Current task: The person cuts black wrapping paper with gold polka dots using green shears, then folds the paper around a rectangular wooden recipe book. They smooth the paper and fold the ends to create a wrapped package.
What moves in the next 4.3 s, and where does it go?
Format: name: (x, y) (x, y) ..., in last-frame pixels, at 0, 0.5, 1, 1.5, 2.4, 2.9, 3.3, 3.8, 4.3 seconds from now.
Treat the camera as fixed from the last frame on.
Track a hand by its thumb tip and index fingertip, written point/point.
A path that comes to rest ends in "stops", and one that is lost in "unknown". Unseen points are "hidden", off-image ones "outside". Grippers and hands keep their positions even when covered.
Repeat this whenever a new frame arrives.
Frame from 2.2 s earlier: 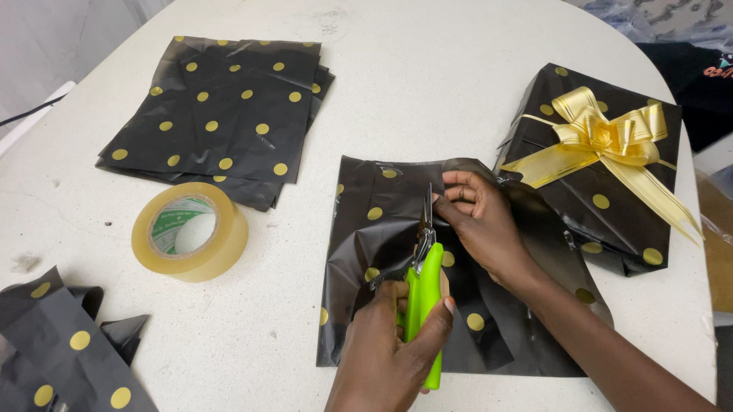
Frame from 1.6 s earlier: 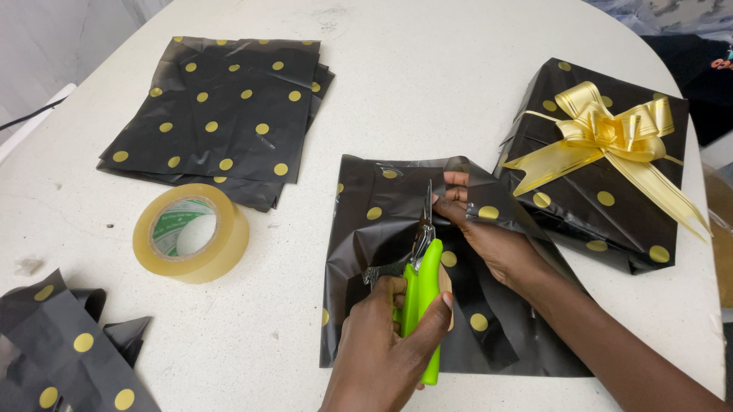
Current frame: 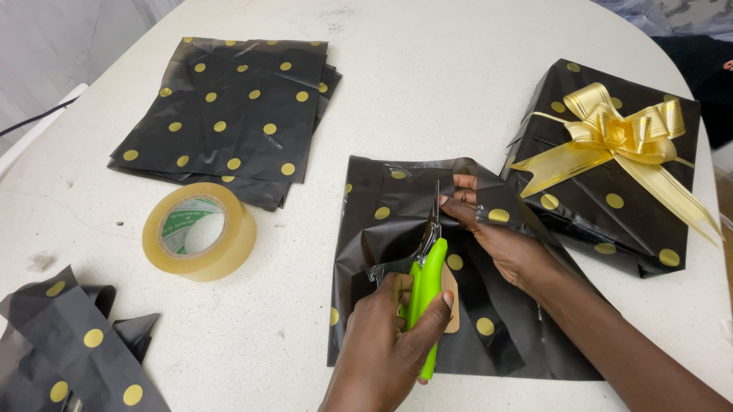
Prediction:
green-handled shears: (431, 262) (431, 265) (436, 263) (436, 261) (436, 257) (436, 253) (434, 252) (432, 246) (433, 241)
left hand: (449, 292)/(430, 311) (449, 294)/(431, 311) (452, 288)/(436, 307) (450, 286)/(428, 307) (449, 282)/(433, 297) (450, 272)/(431, 296) (451, 271)/(431, 292) (447, 267)/(431, 288) (450, 261)/(433, 285)

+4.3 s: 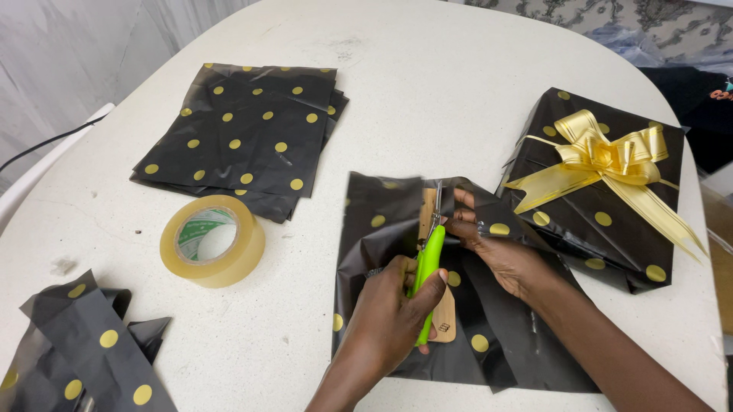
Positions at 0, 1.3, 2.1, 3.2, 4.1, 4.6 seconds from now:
green-handled shears: (432, 246) (268, 303) (273, 305) stops
black polka-dot wrapping sheet: (466, 285) (456, 307) stops
narrow polka-dot paper strip: (476, 315) (530, 260) (483, 317) (293, 384) (92, 365) (115, 389)
left hand: (449, 269)/(432, 293) (303, 345)/(246, 340) (351, 356)/(351, 326) (199, 364)/(210, 329) (63, 352)/(56, 340) (240, 271)/(233, 261)
right hand: (445, 222)/(442, 198) (542, 242)/(531, 206) (477, 312)/(466, 275) outside/(337, 371) outside (424, 299)/(423, 278)

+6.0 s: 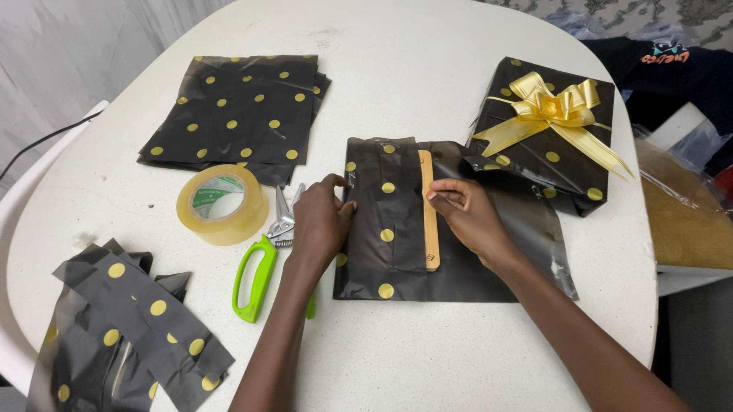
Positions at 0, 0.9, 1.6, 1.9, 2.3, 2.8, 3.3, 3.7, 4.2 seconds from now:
wooden recipe book: (427, 211) (423, 210) (421, 208) (415, 208) (409, 207) (425, 195) (417, 193) (429, 218) (429, 218)
left hand: (354, 206)/(342, 187) (338, 193)/(332, 196) (431, 313)/(406, 240) (400, 282)/(393, 255) (387, 248)/(389, 232) (412, 248)/(412, 232) (416, 254)/(415, 236) (417, 261)/(416, 245) (339, 187)/(331, 199)
right hand: (430, 197)/(429, 192) (425, 201)/(430, 176) (428, 200)/(434, 173) (427, 200)/(434, 175) (426, 199)/(431, 176) (425, 205)/(430, 176) (424, 208)/(425, 183) (407, 202)/(417, 206) (415, 199)/(420, 209)

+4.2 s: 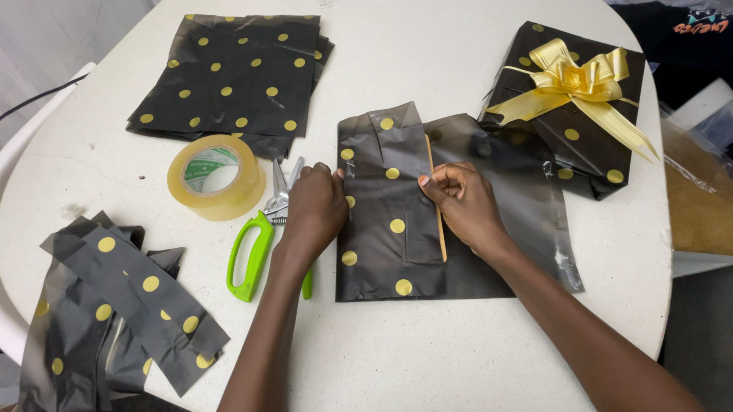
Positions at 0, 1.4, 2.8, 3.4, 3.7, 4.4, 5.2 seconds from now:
black polka-dot wrapping sheet: (442, 209) (432, 211) (428, 216) (443, 215) (449, 214) stops
wooden recipe book: (436, 199) (436, 199) (386, 204) (445, 227) (445, 227) hidden hidden
left hand: (340, 165)/(332, 178) (358, 111)/(367, 106) (325, 86)/(338, 97) (402, 123)/(407, 124) (403, 121)/(407, 122) (398, 118)/(400, 94) (419, 207)/(410, 175)
right hand: (420, 180)/(425, 190) (419, 168)/(421, 174) (401, 158)/(399, 137) (446, 137)/(440, 128) (434, 162)/(444, 164) (439, 168)/(445, 171) (441, 165)/(450, 159)

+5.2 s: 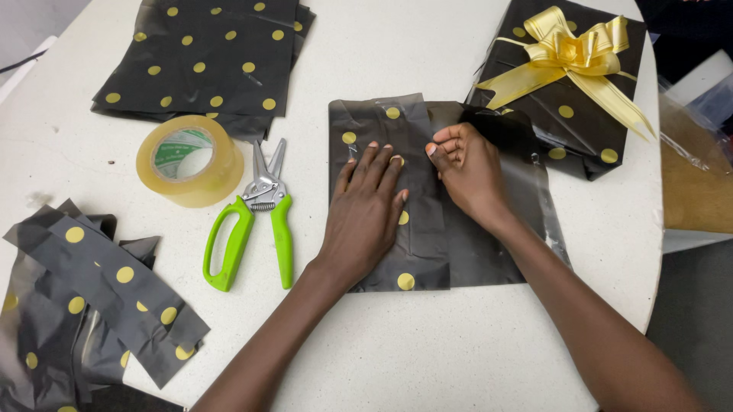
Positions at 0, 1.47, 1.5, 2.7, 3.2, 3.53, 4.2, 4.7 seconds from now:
right hand: (429, 147)/(438, 140) (419, 173)/(411, 145) (418, 178)/(404, 148) (414, 191)/(401, 144) (412, 191)/(401, 144) (410, 179)/(408, 140) (468, 134)/(459, 104) (445, 147)/(443, 135)

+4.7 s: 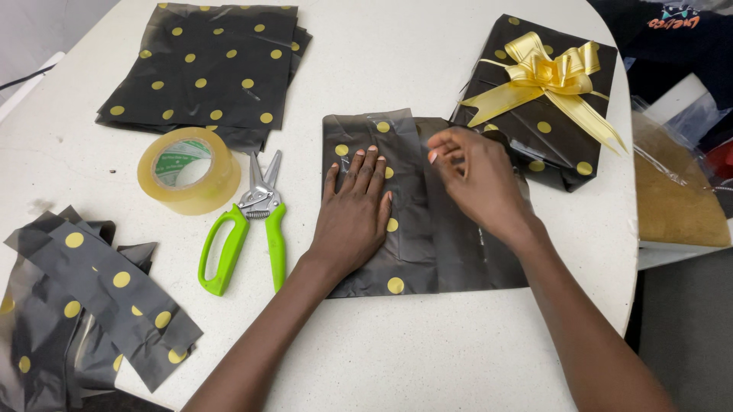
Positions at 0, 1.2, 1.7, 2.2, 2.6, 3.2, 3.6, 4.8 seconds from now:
left hand: (389, 196)/(379, 159) (318, 175)/(319, 179) (351, 189)/(348, 164) (399, 198)/(379, 160) (399, 198)/(380, 159) (418, 209)/(398, 167) (431, 214)/(415, 171) (431, 214)/(421, 172)
right hand: (434, 156)/(432, 145) (419, 169)/(422, 171) (425, 169)/(424, 171) (426, 163)/(425, 168) (421, 164)/(428, 161) (421, 167)/(427, 161) (423, 168)/(429, 160) (520, 162)/(525, 179)

